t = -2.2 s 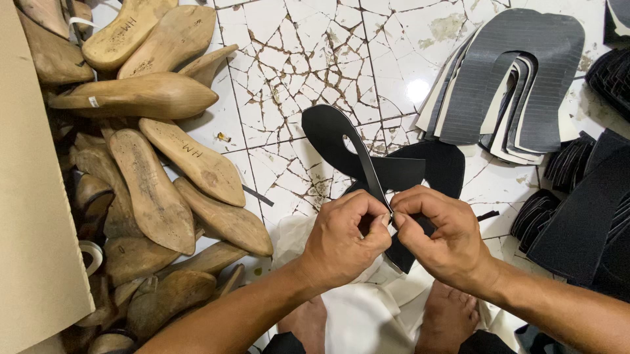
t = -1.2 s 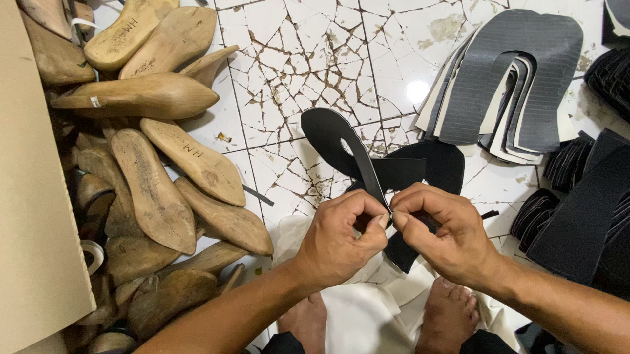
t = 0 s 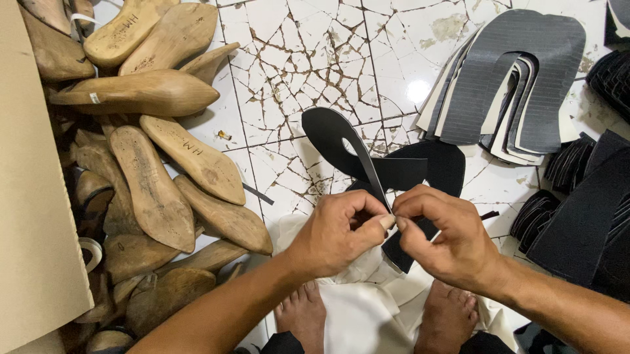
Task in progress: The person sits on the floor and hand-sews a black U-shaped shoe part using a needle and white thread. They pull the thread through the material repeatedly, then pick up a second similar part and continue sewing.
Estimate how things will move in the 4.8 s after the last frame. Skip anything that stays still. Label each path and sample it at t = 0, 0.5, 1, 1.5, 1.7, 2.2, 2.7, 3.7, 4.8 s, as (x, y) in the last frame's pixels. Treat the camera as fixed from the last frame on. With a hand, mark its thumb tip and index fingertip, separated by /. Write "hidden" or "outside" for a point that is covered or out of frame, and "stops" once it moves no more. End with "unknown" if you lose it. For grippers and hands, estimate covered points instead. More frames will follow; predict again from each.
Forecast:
left hand: (390, 222)/(384, 225) (379, 228)/(377, 232) (378, 233)/(374, 234) (387, 225)/(385, 227) (385, 219)/(385, 219) (383, 225)/(381, 226) (385, 231)/(384, 231) (390, 230)/(381, 237) (376, 223)/(370, 211)

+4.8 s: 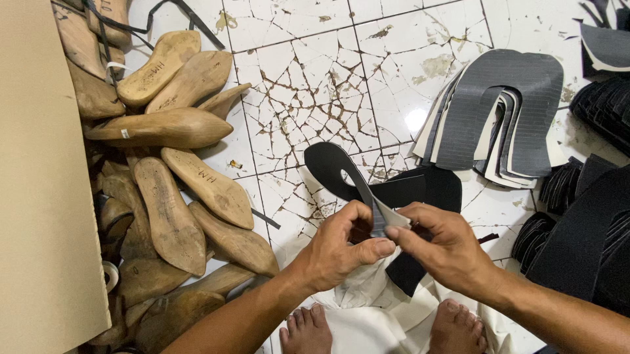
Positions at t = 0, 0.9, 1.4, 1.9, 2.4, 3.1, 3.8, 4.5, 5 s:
dark gray U-shaped shoe part with white backing: (345, 182) (374, 189) (378, 184) (371, 198) (379, 218) (385, 229) (399, 239) (232, 134) (440, 242)
cream-white U-shaped shoe part: hidden hidden hidden hidden hidden hidden hidden outside (574, 85)
left hand: (373, 239)/(368, 229) (316, 236)/(311, 180) (376, 174)/(355, 151) (383, 180)/(360, 190) (359, 198)/(358, 195) (374, 225)/(358, 219) (387, 229)/(372, 235) (188, 136)/(198, 114) (402, 238)/(409, 226)
right hand: (394, 234)/(387, 233) (482, 171)/(496, 178) (400, 161)/(400, 123) (367, 181)/(367, 170) (401, 202)/(394, 196) (401, 239)/(388, 178) (415, 217)/(405, 211) outside (494, 156)/(482, 150)

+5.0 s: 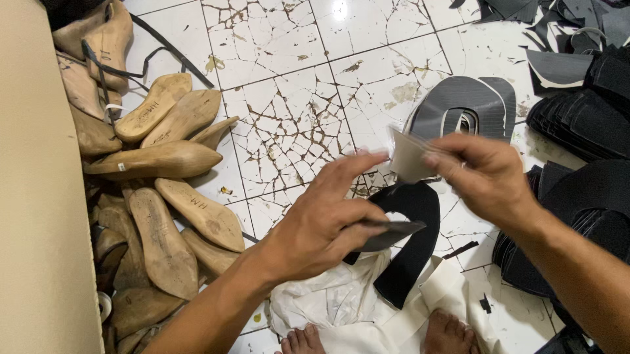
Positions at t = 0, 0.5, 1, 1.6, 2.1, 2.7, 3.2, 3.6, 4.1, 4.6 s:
dark gray U-shaped shoe part with white backing: (384, 232) (383, 193) (354, 185) (181, 152) (265, 197) (357, 228) (339, 218) (345, 217) (344, 209) (397, 204)
cream-white U-shaped shoe part: (511, 100) (468, 89) (468, 89) (468, 89) (468, 89) (468, 89) (468, 89) (468, 89) (468, 89) hidden
gray ribbed U-shaped shoe part: (418, 152) (437, 146) (418, 149) (451, 117) (482, 97) (455, 108) (451, 103) (452, 104) (505, 93) (475, 68)
left hand: (355, 232)/(359, 221) (363, 200)/(369, 188) (334, 208)/(348, 191) (164, 149)/(156, 143) (255, 191)/(253, 171) (326, 222)/(345, 202) (327, 205)/(345, 182) (325, 200)/(342, 177) (333, 183)/(350, 164) (398, 171)/(412, 152)
right hand: (433, 163)/(424, 159) (409, 224)/(401, 176) (400, 144)/(413, 114) (488, 108)/(483, 100) (519, 73)/(522, 64) (462, 106)/(479, 101) (458, 93)/(475, 90) (464, 96)/(471, 93) (559, 91)/(556, 84) (487, 90)/(468, 88)

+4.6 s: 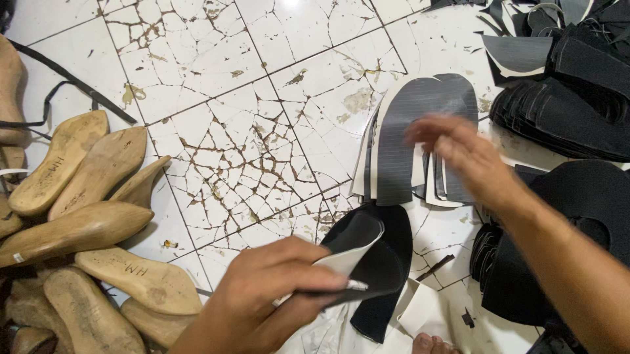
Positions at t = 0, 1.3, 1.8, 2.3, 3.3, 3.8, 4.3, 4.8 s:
dark gray U-shaped shoe part with white backing: (356, 258) (436, 106) stops
black U-shaped shoe part: hidden (594, 222) (602, 229) (332, 347) (312, 327) (334, 342) (336, 353) outside
left hand: (325, 299)/(338, 278) (387, 202)/(377, 184) (350, 274)/(345, 254) (297, 263)/(336, 255) (309, 290)/(312, 265) (316, 303)/(318, 288) (329, 312)/(336, 292) (328, 298)/(330, 291)
right hand: (434, 146)/(415, 128) (587, 135)/(607, 122) (604, 183)/outside outside outside (356, 303)/(351, 285) (349, 314)/(352, 306) (356, 304)/(356, 294)

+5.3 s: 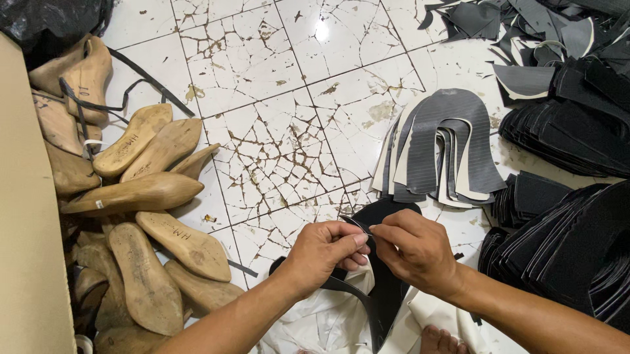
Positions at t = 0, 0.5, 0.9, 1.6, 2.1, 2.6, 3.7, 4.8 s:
black U-shaped shoe part: (374, 280) (357, 241) (352, 212) (354, 231) (353, 235) (350, 236) stops
left hand: (361, 236)/(367, 237) (348, 230)/(349, 222) (356, 229)/(360, 232) (354, 258)/(353, 255) (347, 274)/(345, 266) (346, 279)/(345, 269) (343, 283)/(340, 273) (342, 282)/(337, 273)
right hand: (377, 237)/(375, 228) (370, 233)/(366, 226) (371, 239)/(365, 231) (370, 255)/(364, 264) (365, 264)/(362, 277) (362, 270)/(362, 284) (363, 277)/(360, 288) (359, 274)/(357, 285)

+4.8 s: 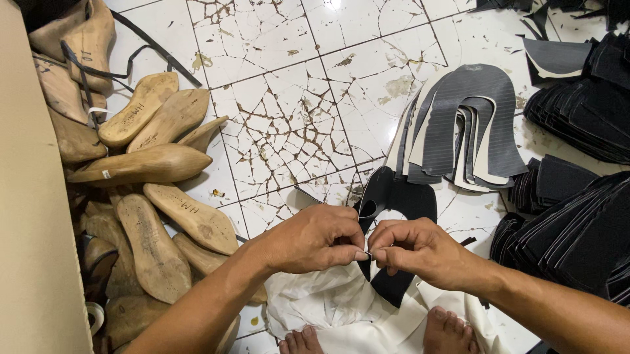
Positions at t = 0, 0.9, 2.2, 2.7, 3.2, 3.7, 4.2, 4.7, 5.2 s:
black U-shaped shoe part: (367, 216) (364, 218) (364, 218) (359, 206) stops
left hand: (362, 262)/(357, 251) (360, 263)/(353, 253) (361, 266)/(355, 258) (362, 241)/(360, 238) (365, 248)/(366, 249) (363, 248)/(361, 249) (366, 255)/(370, 256) (362, 253)/(362, 254) (365, 250)/(369, 247)
right hand: (378, 254)/(375, 265) (379, 257)/(375, 269) (377, 260)/(376, 271) (380, 241)/(379, 249) (374, 249)/(374, 254) (374, 251)/(377, 253) (378, 254)/(380, 254) (377, 258)/(379, 257) (373, 251)/(377, 251)

